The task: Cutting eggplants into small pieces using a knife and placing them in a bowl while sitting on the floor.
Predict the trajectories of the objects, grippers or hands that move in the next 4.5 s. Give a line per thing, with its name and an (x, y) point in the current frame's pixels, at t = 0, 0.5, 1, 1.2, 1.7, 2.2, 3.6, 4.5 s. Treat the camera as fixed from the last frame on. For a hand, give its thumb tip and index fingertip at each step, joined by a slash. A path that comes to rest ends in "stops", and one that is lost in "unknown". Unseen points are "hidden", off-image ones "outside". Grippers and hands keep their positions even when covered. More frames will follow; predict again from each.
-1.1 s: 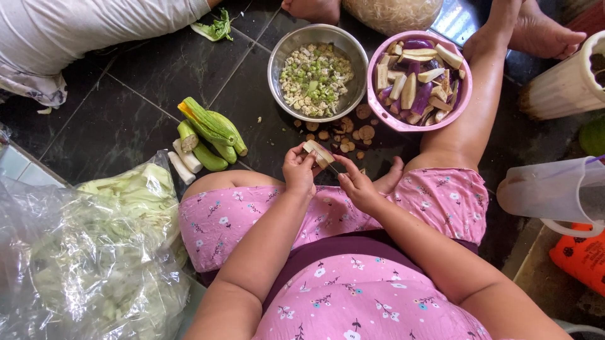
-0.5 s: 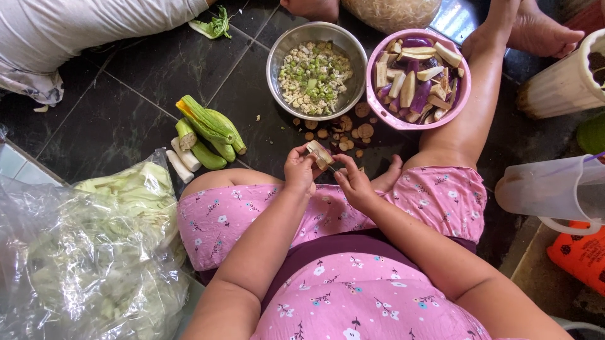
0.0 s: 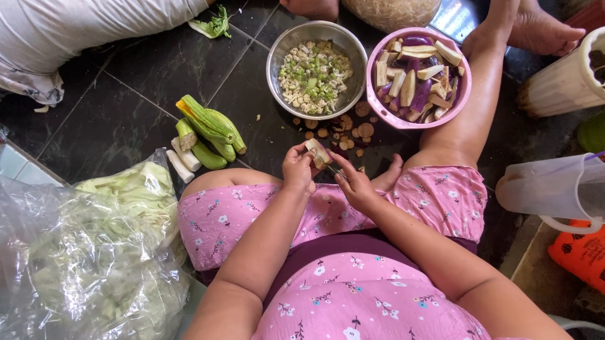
small kitchen knife: (335, 171) (337, 170) (339, 168) (340, 168) (331, 155) (333, 155) (458, 114) (457, 115)
purple eggplant piece: (318, 153) (322, 154) (324, 156) (326, 157) (332, 164) (330, 163) hidden hidden
left hand: (314, 151)/(307, 144) (318, 153)/(313, 144) (322, 157)/(316, 148) (323, 158)/(317, 148) (331, 158)/(327, 150) (340, 163)/(334, 169) (426, 81)/(417, 49) (435, 112)/(440, 67)
right hand: (334, 173)/(328, 148) (335, 174)/(332, 151) (335, 171)/(332, 149) (334, 171)/(330, 147) (342, 167)/(334, 143) (341, 168)/(338, 141) (457, 125)/(456, 108) (456, 121)/(455, 105)

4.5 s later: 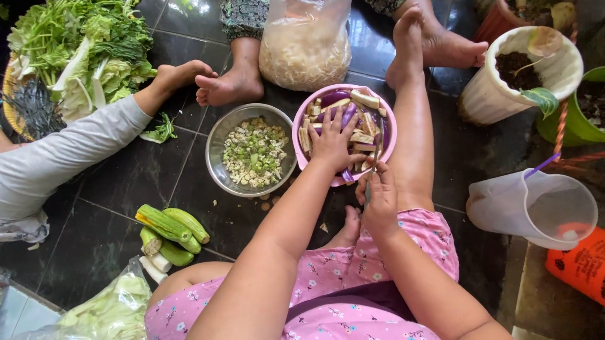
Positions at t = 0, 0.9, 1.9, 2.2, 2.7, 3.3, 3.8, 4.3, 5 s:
small kitchen knife: (374, 167) (377, 169) (374, 167) (376, 167) (376, 167) (372, 169) (364, 177) (348, 178) (319, 179)
left hand: (366, 159)/(356, 116) (344, 183)/(358, 126) (342, 129)/(326, 106) (343, 133)/(325, 110) (386, 127)/(379, 102) (365, 164)/(353, 126) (315, 202)/(311, 191) (191, 216)/(189, 211) (173, 222)/(172, 239)
right hand: (375, 173)/(370, 157) (379, 173)/(375, 157) (377, 171)/(371, 157) (378, 172)/(373, 157) (378, 176)/(372, 160) (375, 173)/(369, 160) (367, 171)/(363, 160) (345, 177)/(345, 164) (321, 186)/(320, 175)

